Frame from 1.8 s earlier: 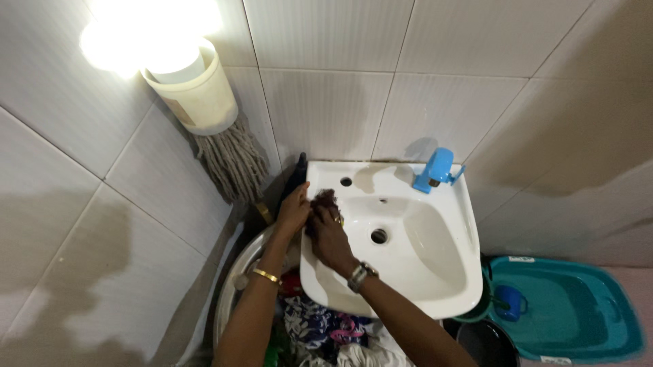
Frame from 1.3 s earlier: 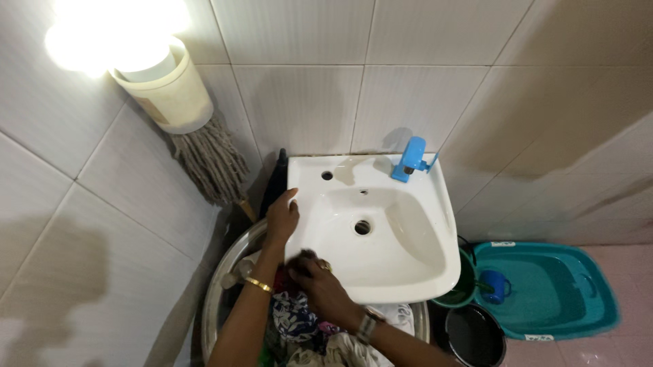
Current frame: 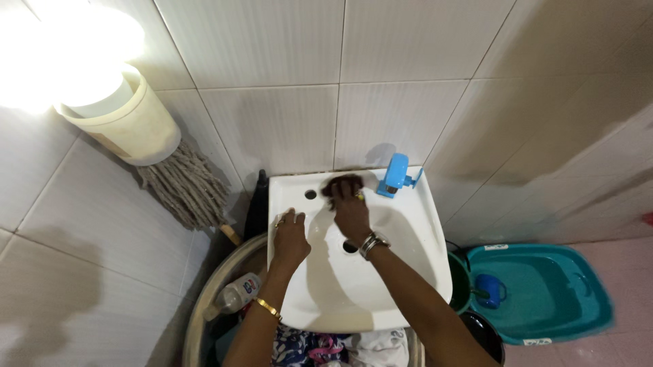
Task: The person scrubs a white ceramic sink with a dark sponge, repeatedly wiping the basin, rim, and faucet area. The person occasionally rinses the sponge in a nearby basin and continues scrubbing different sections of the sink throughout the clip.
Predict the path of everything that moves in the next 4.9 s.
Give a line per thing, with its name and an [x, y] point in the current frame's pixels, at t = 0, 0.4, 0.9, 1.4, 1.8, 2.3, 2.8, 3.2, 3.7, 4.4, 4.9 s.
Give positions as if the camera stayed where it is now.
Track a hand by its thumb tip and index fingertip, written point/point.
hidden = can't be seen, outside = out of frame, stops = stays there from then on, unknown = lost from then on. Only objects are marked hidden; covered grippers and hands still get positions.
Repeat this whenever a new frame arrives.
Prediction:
dark maroon scrubbing sponge: [343, 186] [370, 197] [409, 182] [425, 208] [438, 283] [424, 184] [434, 204] [451, 267] [447, 246] [414, 209] [400, 298]
left hand: [300, 238]/[301, 214] [300, 237]/[302, 214] [302, 242]/[302, 211] [300, 240]/[303, 211] [302, 241]/[303, 210] [302, 241]/[303, 210] [301, 240]/[303, 209] [305, 245]/[304, 208] [305, 249]/[304, 211] [304, 251]/[301, 214] [295, 270]/[301, 248]
right hand: [340, 207]/[335, 185] [380, 222]/[367, 198] [385, 207]/[398, 186] [421, 231]/[417, 212] [431, 312]/[435, 284] [419, 204]/[429, 179] [420, 207]/[423, 204] [436, 264]/[447, 265] [416, 265]/[446, 241] [396, 243]/[400, 213] [375, 324]/[384, 303]

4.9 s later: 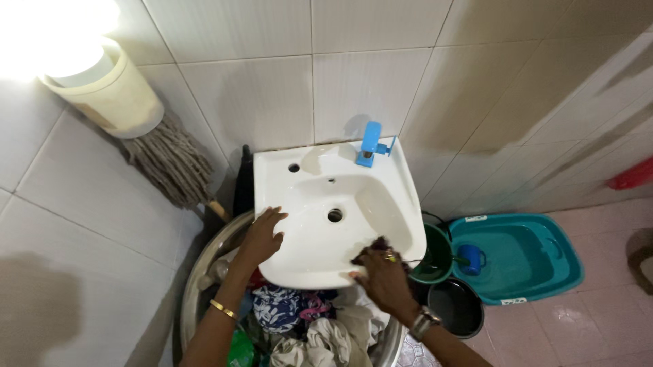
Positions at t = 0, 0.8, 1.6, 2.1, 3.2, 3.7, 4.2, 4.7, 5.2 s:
dark maroon scrubbing sponge: [375, 253] [358, 251] [373, 235] [295, 240] [322, 199] [324, 244] [318, 224] [291, 250] [301, 159]
left hand: [279, 236]/[284, 215] [299, 249]/[297, 232] [292, 253]/[297, 236] [284, 255]/[286, 221] [283, 255]/[285, 224] [282, 255]/[285, 225] [287, 252]/[286, 225] [270, 238]/[271, 217] [258, 229]/[255, 211]
right hand: [353, 277]/[361, 259] [368, 261]/[347, 260] [376, 238]/[379, 236] [298, 247]/[298, 234] [312, 198]/[324, 192] [332, 268]/[326, 263] [297, 255]/[298, 241] [297, 251]/[282, 243] [288, 174]/[301, 151]

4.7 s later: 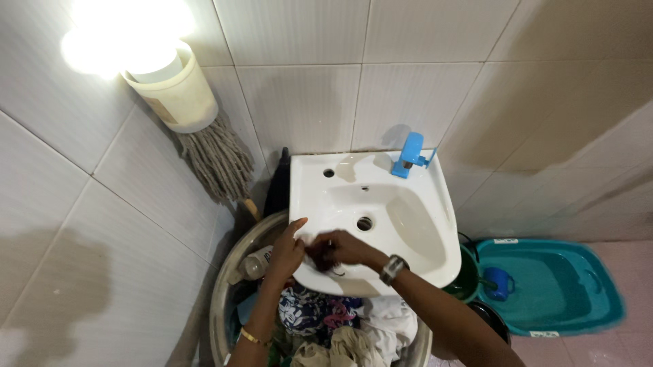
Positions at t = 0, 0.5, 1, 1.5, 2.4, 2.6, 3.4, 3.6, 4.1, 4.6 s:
dark maroon scrubbing sponge: [321, 254] [334, 164] [302, 191] [297, 221] [291, 254] [300, 270] [354, 271] [415, 266] [350, 274] [445, 261]
left hand: [301, 240]/[303, 220] [290, 230]/[289, 212] [281, 219]/[280, 205] [280, 214]/[279, 209] [275, 227]/[282, 226] [291, 236]/[289, 229] [318, 265]/[320, 254] [335, 282]/[337, 271] [335, 284]/[338, 259] [334, 284]/[343, 270]
right hand: [327, 255]/[313, 246] [321, 178]/[335, 156] [298, 216]/[293, 189] [310, 241]/[288, 219] [287, 278]/[282, 250] [309, 291]/[297, 264] [343, 287]/[336, 272] [402, 280]/[401, 267] [343, 295]/[340, 269] [435, 273]/[441, 254]

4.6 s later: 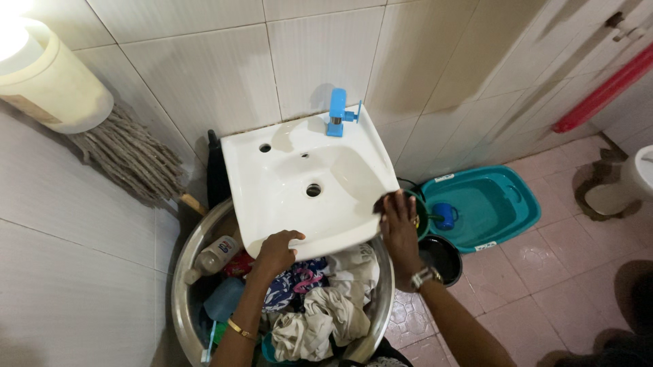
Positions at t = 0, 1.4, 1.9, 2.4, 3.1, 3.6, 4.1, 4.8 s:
dark maroon scrubbing sponge: [392, 204] [349, 255] [358, 226] [384, 157] [378, 150] [367, 116] [376, 150] [379, 119]
left hand: [296, 252]/[302, 237] [303, 251]/[310, 239] [332, 244]/[332, 235] [360, 229]/[351, 230] [359, 216]/[347, 227] [359, 213]/[348, 225] [394, 201]/[379, 191] [407, 192]/[389, 182]
right hand: [385, 218]/[388, 199] [344, 250]/[342, 246] [355, 252]/[356, 226] [371, 177]/[382, 150] [373, 166]/[375, 145] [360, 132]/[363, 114] [375, 166]/[373, 146] [364, 132]/[372, 120]

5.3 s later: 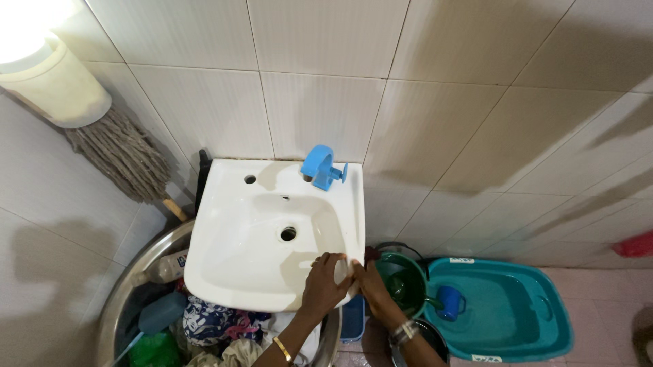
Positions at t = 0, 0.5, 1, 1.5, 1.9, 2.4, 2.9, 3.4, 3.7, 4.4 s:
dark maroon scrubbing sponge: [370, 257] [355, 187] [367, 215] [367, 269] [356, 223] [351, 173] [368, 204] [368, 263] [354, 215] [336, 194]
left hand: [352, 275]/[342, 257] [356, 279]/[343, 258] [353, 276]/[341, 258] [336, 265]/[340, 250] [336, 263]/[335, 244] [345, 279]/[340, 258] [350, 279]/[343, 259] [348, 277]/[345, 256] [348, 280]/[345, 258] [343, 278]/[343, 258]
right hand: [354, 262]/[356, 265] [347, 200]/[356, 177] [348, 214]/[350, 213] [345, 275]/[359, 262] [341, 239]/[354, 215] [341, 188]/[352, 164] [364, 197]/[346, 202] [347, 271]/[349, 281] [346, 226]/[351, 208] [335, 207]/[330, 190]

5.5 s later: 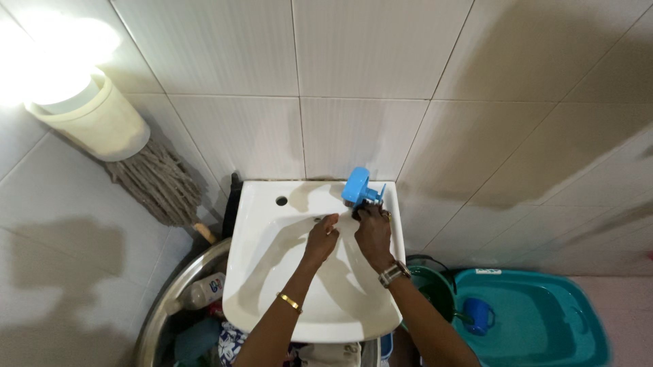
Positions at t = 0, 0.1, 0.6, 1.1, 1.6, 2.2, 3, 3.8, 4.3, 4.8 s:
dark maroon scrubbing sponge: [364, 210] [349, 214] [336, 175] [357, 178] [365, 191] [366, 187] [336, 198] [302, 192] [253, 192] [260, 217]
left hand: [338, 230]/[338, 213] [342, 226]/[340, 208] [337, 176]/[324, 170] [351, 180]/[355, 174] [363, 195]/[370, 188] [357, 187]/[356, 183] [329, 210]/[327, 201] [297, 205]/[304, 192] [252, 209]/[256, 190] [260, 229]/[263, 221]
right hand: [364, 222]/[360, 215] [356, 223]/[351, 210] [381, 242]/[382, 225] [379, 236]/[385, 223] [380, 236]/[385, 222] [380, 234]/[384, 221] [380, 235]/[384, 221] [379, 235]/[384, 221] [378, 235]/[382, 221] [328, 247]/[330, 228]

